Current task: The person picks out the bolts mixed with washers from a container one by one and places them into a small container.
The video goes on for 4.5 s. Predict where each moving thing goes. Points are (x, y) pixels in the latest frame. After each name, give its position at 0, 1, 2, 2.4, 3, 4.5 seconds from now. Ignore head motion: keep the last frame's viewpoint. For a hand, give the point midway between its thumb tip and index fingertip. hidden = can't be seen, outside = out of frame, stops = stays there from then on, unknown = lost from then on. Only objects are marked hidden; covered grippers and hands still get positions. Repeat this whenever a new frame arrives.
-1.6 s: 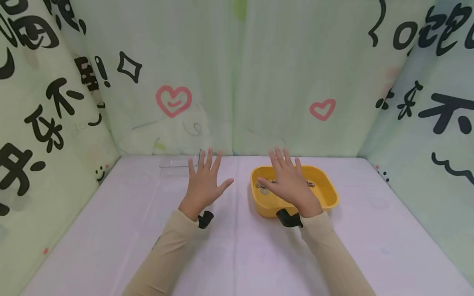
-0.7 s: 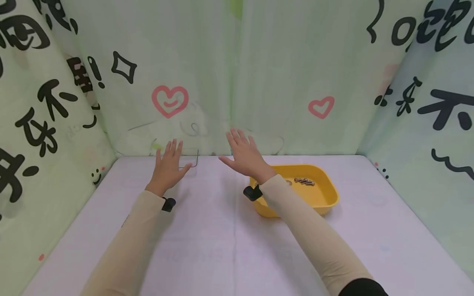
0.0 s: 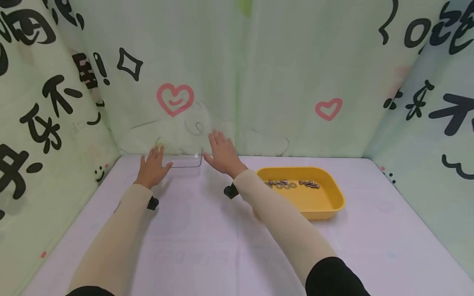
clear square plastic container: (182, 160) (181, 159) (192, 166) (197, 172) (208, 182) (208, 185)

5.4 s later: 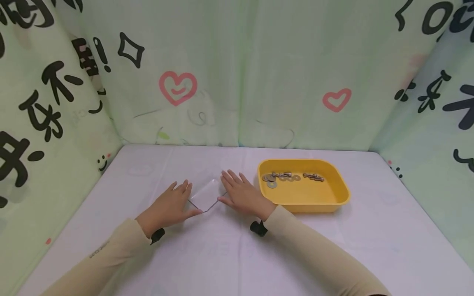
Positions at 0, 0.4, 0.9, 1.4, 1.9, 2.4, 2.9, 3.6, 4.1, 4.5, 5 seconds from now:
clear square plastic container: (205, 192) (211, 194) (215, 196) (218, 195) stops
left hand: (203, 197) (209, 200) (216, 195) (218, 194) (216, 190) (210, 185) (212, 196) stops
right hand: (226, 187) (229, 188) (233, 188) (233, 191) (235, 197) (235, 197) (235, 197) (258, 181) (289, 168) (293, 163) (286, 165)

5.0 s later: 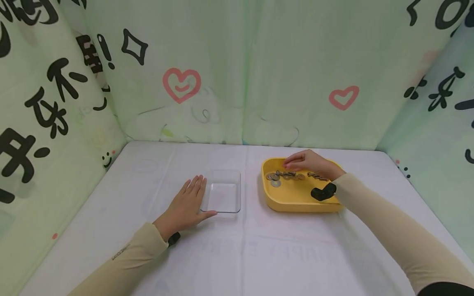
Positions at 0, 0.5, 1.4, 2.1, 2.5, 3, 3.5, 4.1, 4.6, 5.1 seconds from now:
small steel bolt: (279, 173) (279, 173) (279, 174) (275, 176) (272, 176) (272, 175) (270, 176) (267, 179) stops
right hand: (290, 164) (288, 167) (286, 170) (283, 172) (280, 172) (281, 172) (278, 173) (273, 176) (273, 179) (272, 181)

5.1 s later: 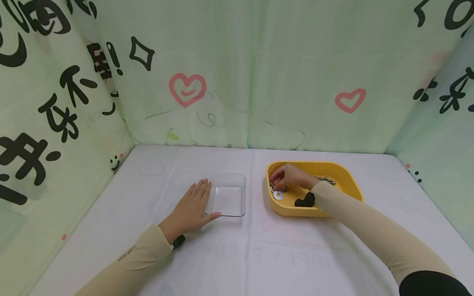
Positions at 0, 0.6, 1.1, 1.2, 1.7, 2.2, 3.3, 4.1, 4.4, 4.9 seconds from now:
small steel bolt: (272, 185) (272, 185) (272, 184) (273, 181) (279, 174) (278, 166) (246, 168) (233, 179) (233, 184) (234, 193)
right hand: (277, 185) (277, 186) (277, 184) (278, 183) (285, 176) (282, 168) (252, 170) (241, 180) stops

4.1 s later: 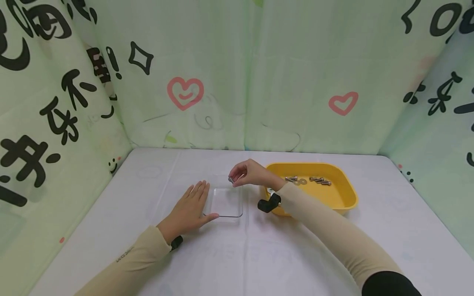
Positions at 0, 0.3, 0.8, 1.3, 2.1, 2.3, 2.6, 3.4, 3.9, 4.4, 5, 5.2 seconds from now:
small steel bolt: (231, 180) (230, 185) (232, 193) stops
right hand: (238, 181) (237, 182) (238, 181) (239, 179) (265, 168) (273, 167) (283, 167) (293, 170) (293, 175) (296, 180) stops

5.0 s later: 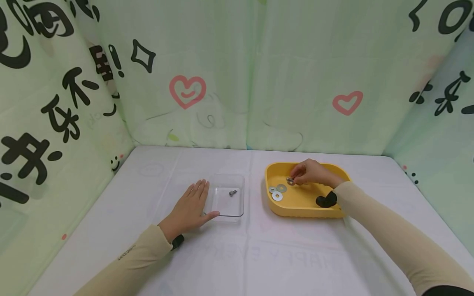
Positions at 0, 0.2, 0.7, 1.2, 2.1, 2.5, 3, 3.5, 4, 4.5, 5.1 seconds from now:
small steel bolt: (291, 179) (291, 180) (288, 181) (287, 183) (285, 183) (286, 184) (285, 184) (284, 181) (286, 171) (283, 161) (269, 156)
right hand: (297, 179) (297, 179) (294, 182) (294, 183) (292, 184) (292, 184) (292, 184) (290, 181) (291, 172) (289, 163) (276, 158)

